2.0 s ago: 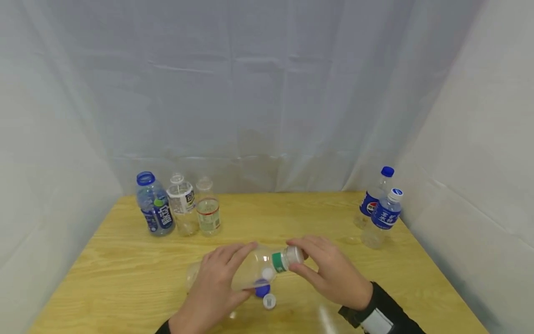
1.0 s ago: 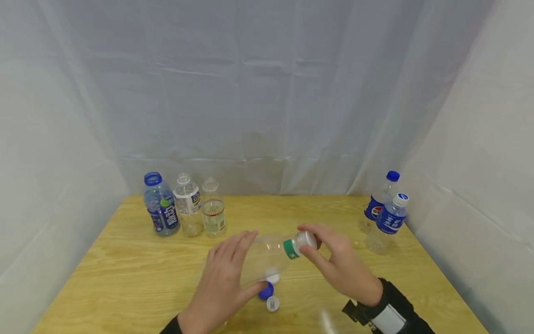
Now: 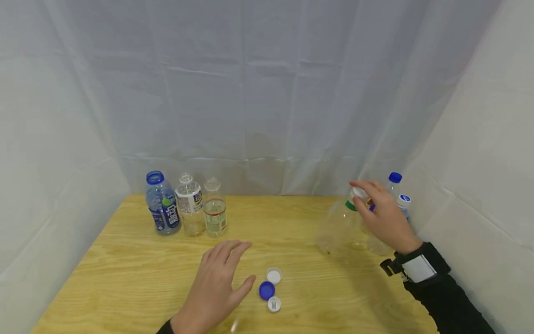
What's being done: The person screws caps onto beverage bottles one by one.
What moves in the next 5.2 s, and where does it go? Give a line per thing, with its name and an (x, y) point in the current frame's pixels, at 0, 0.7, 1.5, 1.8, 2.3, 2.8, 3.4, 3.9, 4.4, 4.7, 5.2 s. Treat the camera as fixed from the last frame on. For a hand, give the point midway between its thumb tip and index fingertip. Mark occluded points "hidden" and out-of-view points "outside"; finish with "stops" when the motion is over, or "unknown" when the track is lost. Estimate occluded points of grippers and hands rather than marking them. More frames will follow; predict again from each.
clear bottle with green neck band and white cap: (340, 225) (363, 216) (361, 217) (360, 218) (363, 213) stops
left hand: (247, 257) (247, 259) (246, 262) (246, 261) (247, 261) (247, 261) (244, 256) (243, 251) (236, 244) (232, 241) (217, 228)
right hand: (342, 190) (359, 181) (363, 180) (363, 180) (351, 186) (333, 199) (310, 219) (294, 235) (283, 249) (278, 258) (275, 264)

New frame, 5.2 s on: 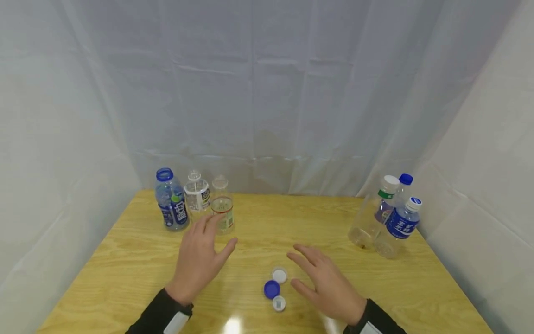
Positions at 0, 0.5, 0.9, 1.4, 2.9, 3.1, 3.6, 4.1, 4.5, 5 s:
left hand: (224, 225) (209, 211) (197, 201) (193, 195) (190, 195) (189, 198) (190, 200) (191, 202) (188, 203) (187, 205)
right hand: (280, 263) (278, 274) (276, 277) (276, 282) (275, 290) (275, 290) (274, 291) (273, 293) (271, 294) (269, 296)

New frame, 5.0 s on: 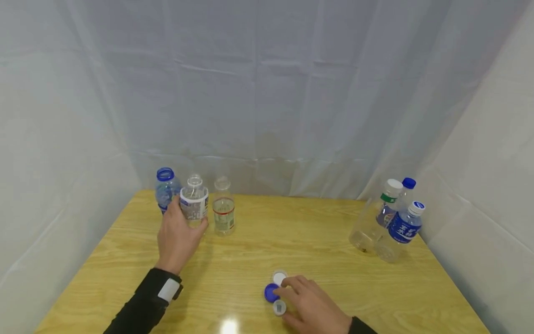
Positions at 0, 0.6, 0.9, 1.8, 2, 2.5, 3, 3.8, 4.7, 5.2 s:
clear bottle with white label: (194, 206) (197, 210) (201, 211) (216, 217) (223, 220) (237, 231) (250, 245) (265, 260) (270, 266) (269, 268)
small white cap with printed top: (279, 307) (280, 309) (282, 308) (287, 305) (291, 301) (298, 285) (301, 267) (311, 247) (300, 253) (300, 260)
left hand: (188, 206) (192, 209) (196, 211) (212, 214) (217, 218) (230, 228) (242, 242) (256, 257) (265, 264) (264, 266)
right hand: (270, 299) (269, 308) (272, 308) (276, 301) (279, 298) (284, 284) (285, 265) (297, 247) (290, 251) (288, 259)

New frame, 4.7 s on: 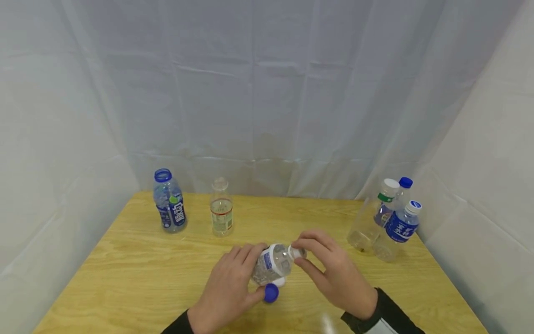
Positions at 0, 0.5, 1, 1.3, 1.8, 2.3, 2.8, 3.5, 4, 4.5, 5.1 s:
small white cap with printed top: (297, 252) (297, 259) (299, 261) (300, 263) (301, 263) (299, 259) (303, 263) (301, 260) (305, 263) (306, 259) (305, 255)
right hand: (286, 251) (285, 259) (284, 259) (282, 260) (291, 264) (288, 258) (292, 262) (288, 259) (292, 262) (293, 258) (293, 251)

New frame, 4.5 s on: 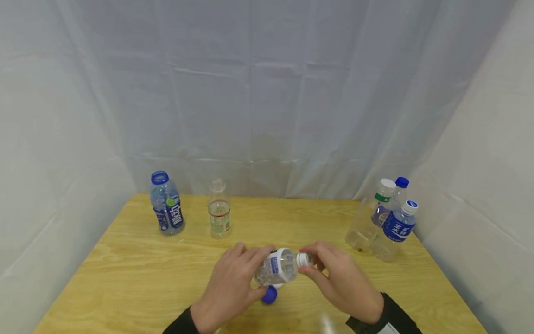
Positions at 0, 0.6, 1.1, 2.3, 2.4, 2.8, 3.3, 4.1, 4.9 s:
clear bottle with white label: (272, 268) (272, 266) (278, 262) (352, 239) (358, 237) (375, 237) (383, 239) stops
small white cap with printed top: (305, 260) (304, 256) (308, 247) (368, 215) (374, 214) (388, 215) (396, 215) stops
left hand: (266, 266) (266, 263) (270, 261) (258, 255) (257, 254) (257, 254) (256, 254) (242, 250) (234, 245)
right hand: (292, 259) (291, 252) (296, 244) (354, 212) (359, 211) (374, 209) (381, 211) (381, 211) (328, 232)

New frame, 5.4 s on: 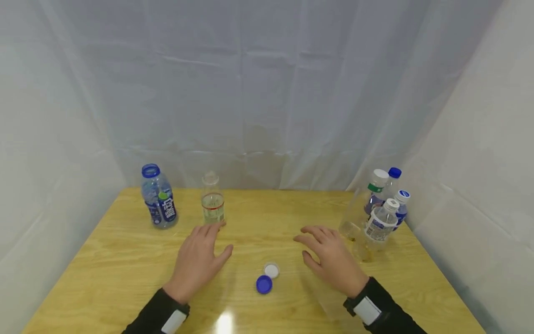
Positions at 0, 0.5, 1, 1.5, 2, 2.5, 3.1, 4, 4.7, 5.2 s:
clear bottle with red-edged pale green label: (213, 201) (213, 201) (213, 201) (212, 201) (214, 202) (216, 202) (225, 205) (235, 221) (241, 231) (245, 239)
left hand: (223, 232) (214, 225) (205, 209) (208, 200) (207, 199) (211, 200) (220, 205) (229, 220) (234, 231) (238, 238)
right hand: (290, 243) (276, 255) (268, 262) (267, 264) (267, 265) (266, 266) (262, 267) (262, 269) (261, 271) (260, 274)

